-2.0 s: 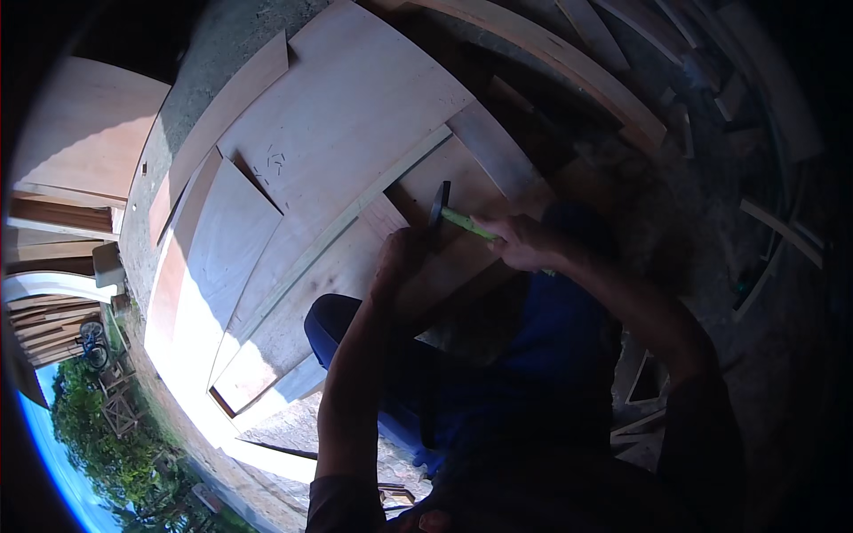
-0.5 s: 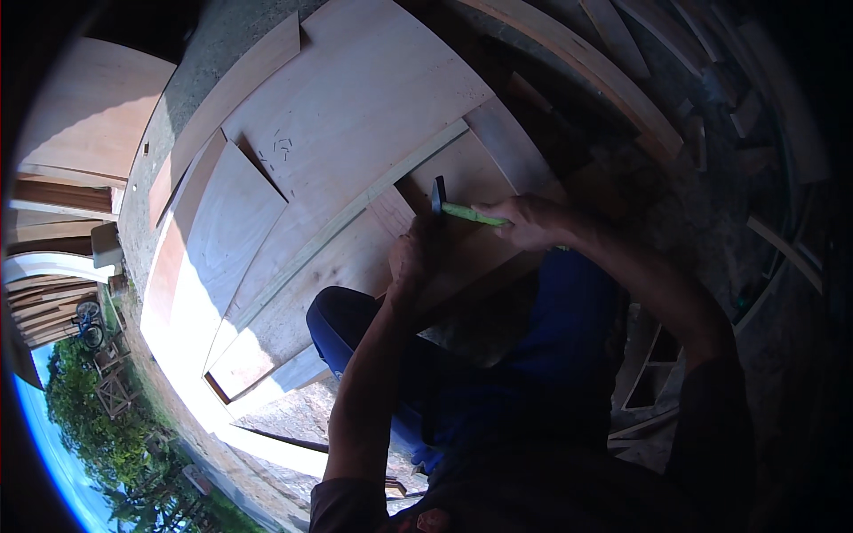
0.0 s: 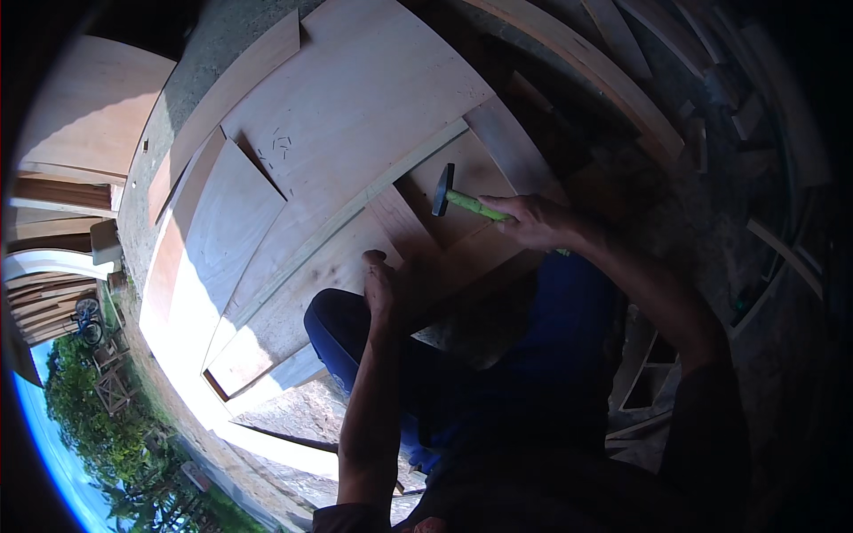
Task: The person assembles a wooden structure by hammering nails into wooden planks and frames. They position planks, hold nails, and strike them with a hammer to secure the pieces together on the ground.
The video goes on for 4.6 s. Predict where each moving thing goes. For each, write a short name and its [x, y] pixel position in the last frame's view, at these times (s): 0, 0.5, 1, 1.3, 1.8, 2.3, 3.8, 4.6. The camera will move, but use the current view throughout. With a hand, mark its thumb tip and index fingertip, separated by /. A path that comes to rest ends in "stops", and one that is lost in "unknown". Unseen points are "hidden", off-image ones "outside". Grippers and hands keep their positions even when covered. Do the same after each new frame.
hammer with green handle: [472, 204] [467, 199] [466, 215] [467, 216] [478, 187] [483, 248] [468, 198] [474, 163]
left hand: [415, 256]/[399, 258] [422, 263]/[414, 262] [417, 270]/[415, 265] [417, 266]/[414, 264] [427, 282]/[424, 267] [421, 274]/[425, 266] stops
right hand: [501, 223]/[481, 194] [498, 216]/[478, 189] [500, 219]/[475, 196] [500, 222]/[475, 201] [501, 220]/[489, 190] [483, 287]/[490, 255] [502, 221]/[483, 191] [509, 193]/[494, 162]

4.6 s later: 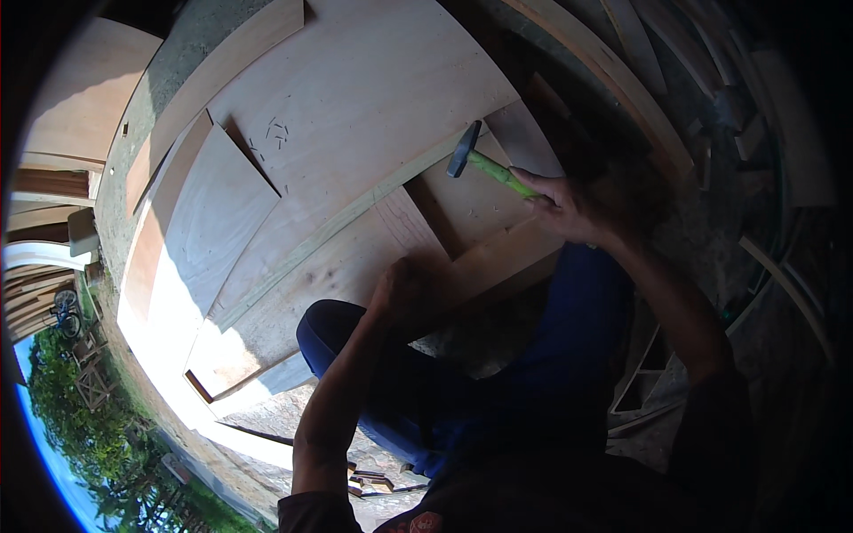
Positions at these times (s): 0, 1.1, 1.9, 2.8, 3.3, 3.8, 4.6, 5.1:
hammer with green handle: [493, 169] [360, 223] [344, 231] [383, 262] [378, 268] [349, 257] [371, 254] [390, 250]
small metal nail: hidden hidden [364, 287] [410, 271] [419, 270] stops
left hand: [421, 272]/[422, 268] [355, 253]/[417, 262] [382, 263]/[396, 264] [425, 255]/[436, 250] [434, 253]/[443, 247] [432, 252]/[440, 247] [440, 257]/[439, 247] [438, 257]/[442, 251]
right hand: [528, 204]/[513, 169] [403, 270]/[417, 261] [379, 259]/[389, 249] [418, 249]/[392, 243] [397, 251]/[381, 247] [384, 250]/[369, 246] [387, 239]/[371, 236] [402, 234]/[384, 228]

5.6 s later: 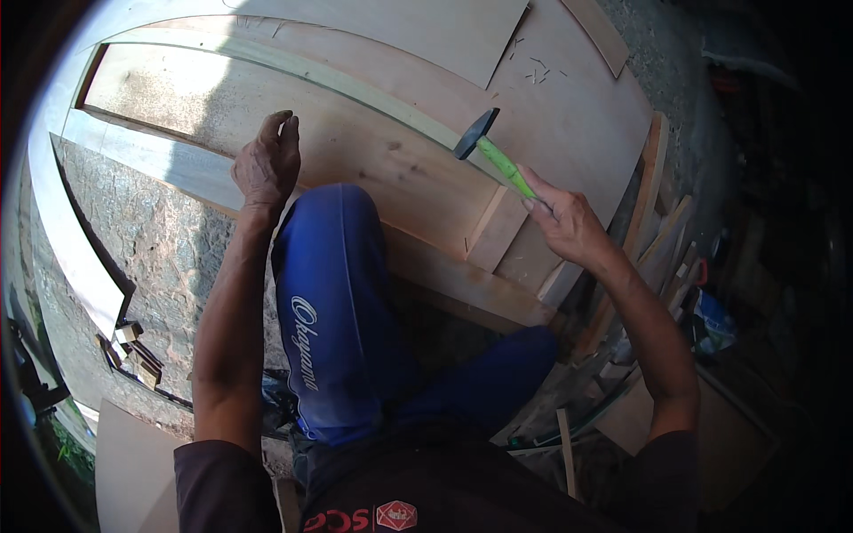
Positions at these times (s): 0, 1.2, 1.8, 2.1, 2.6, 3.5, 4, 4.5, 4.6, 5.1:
hammer with green handle: [501, 161] [499, 191] [489, 233] [489, 243] [500, 208] [466, 275] [521, 282] [483, 339] [490, 358] [480, 346]
left hand: [297, 124]/[289, 120] [313, 145]/[309, 141] [313, 144]/[309, 138] [314, 145]/[309, 140] [313, 146]/[306, 141] [302, 93]/[403, 100] [449, 199]/[518, 217] [519, 320]/[523, 320] [525, 347]/[526, 335] [510, 341]/[517, 325]
right hand: [530, 219]/[511, 184] [539, 219]/[522, 185] [527, 239]/[510, 201] [524, 253]/[507, 220] [523, 255]/[514, 216] [456, 307]/[471, 279] [492, 304]/[525, 288] [489, 338]/[490, 326] [481, 341]/[489, 334] [486, 417]/[486, 415]

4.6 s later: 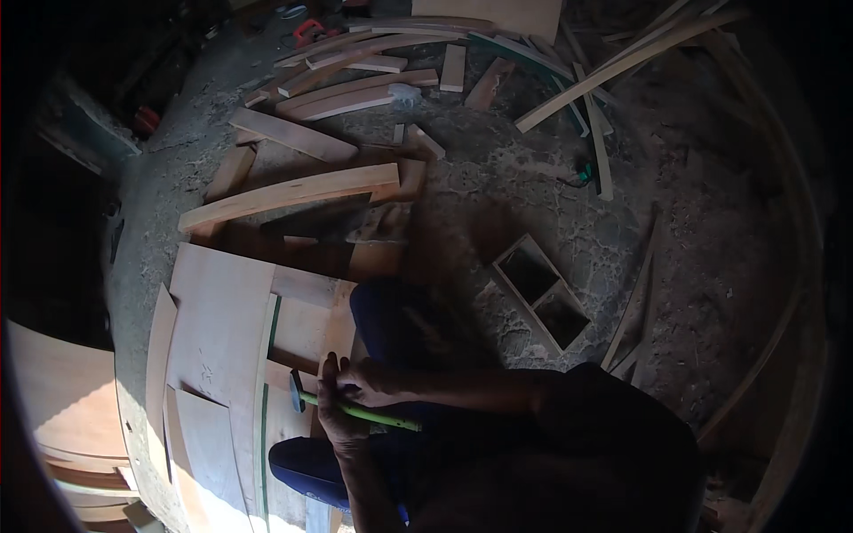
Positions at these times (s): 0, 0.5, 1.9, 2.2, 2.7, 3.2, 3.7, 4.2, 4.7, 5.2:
hammer with green handle: [343, 406] [345, 406] [348, 415] [347, 419] [350, 416] [351, 417] [350, 415] [351, 412] [364, 374] [333, 379]
left hand: [320, 384]/[331, 358] [334, 380]/[335, 356] [336, 387]/[348, 376] [335, 390]/[344, 380] [339, 388]/[345, 377] [339, 389]/[345, 379] [343, 387]/[348, 374] [340, 386]/[345, 374] [342, 352]/[348, 333] [322, 368]/[350, 358]
right hand: [349, 397]/[343, 389] [520, 268]/[519, 266] [502, 274]/[500, 267] [502, 268]/[502, 267] [531, 266]/[527, 265] [521, 285]/[523, 283] [525, 284]/[529, 282] [528, 268]/[528, 272] [444, 305]/[444, 301] [376, 398]/[370, 382]

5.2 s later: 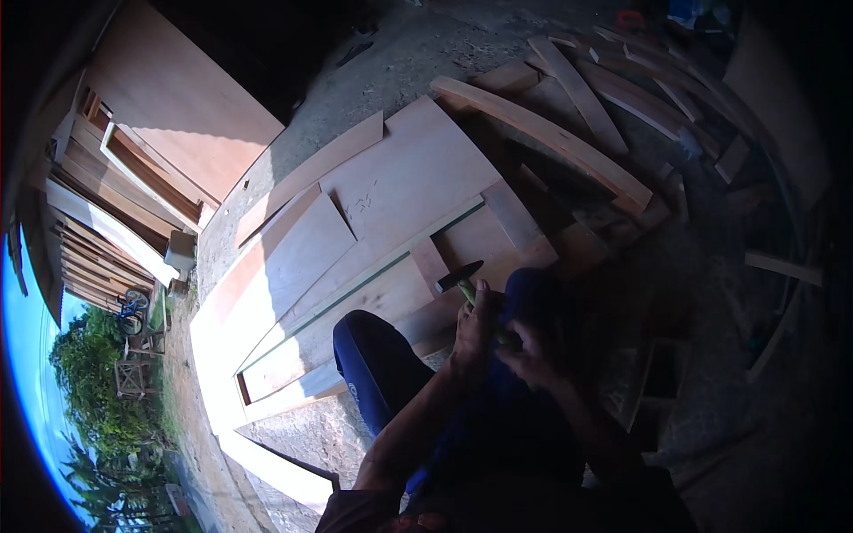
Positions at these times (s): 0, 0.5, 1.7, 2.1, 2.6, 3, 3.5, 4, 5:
hammer with green handle: [476, 302] [492, 255] [428, 283] [434, 285] [455, 282] [449, 272] [443, 263] [462, 261] [452, 270]
small metal nail: hidden [493, 290] [415, 196] [440, 219] [436, 241] [436, 242] [438, 243] [438, 245] hidden
left hand: [477, 287]/[500, 301] [478, 297]/[478, 290] [418, 197]/[427, 200] [444, 218]/[447, 220] [443, 242]/[436, 244] [439, 244]/[433, 246] [435, 245]/[431, 247] [433, 247]/[431, 247] [410, 264]/[437, 244]
right hand: [493, 347]/[499, 332] [487, 298]/[487, 295] [433, 314]/[437, 288] [431, 313]/[438, 286] [434, 294]/[440, 292] [428, 287]/[452, 281] [424, 283]/[451, 272] [435, 281]/[462, 267] [425, 285]/[453, 279]

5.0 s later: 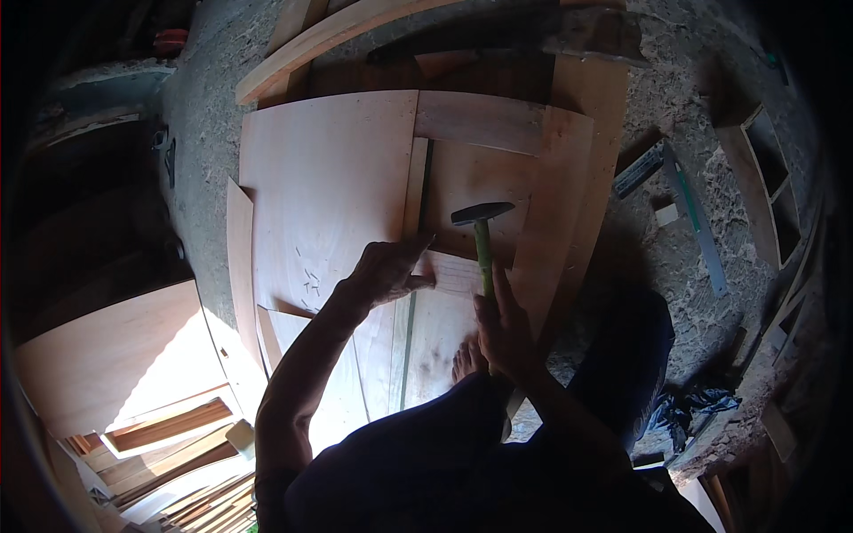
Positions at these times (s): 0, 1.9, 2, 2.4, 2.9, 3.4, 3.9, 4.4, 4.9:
hammer with green handle: [484, 251] [477, 266] [486, 260] [526, 248] [534, 235] [481, 250] [459, 260] stops
left hand: [428, 285]/[431, 234] [427, 290]/[413, 252] [428, 289]/[414, 251] [429, 286]/[415, 249] [430, 287]/[415, 249] [428, 285]/[416, 248] [431, 286]/[419, 250] [430, 285]/[416, 250] [431, 284]/[414, 266]
right hand: [475, 301]/[495, 258] [470, 312]/[488, 276] [475, 309]/[494, 274] [487, 301]/[505, 268] [489, 294]/[506, 261] [475, 296]/[485, 267] [465, 300]/[477, 267] [468, 296]/[487, 261] [466, 298]/[473, 271]

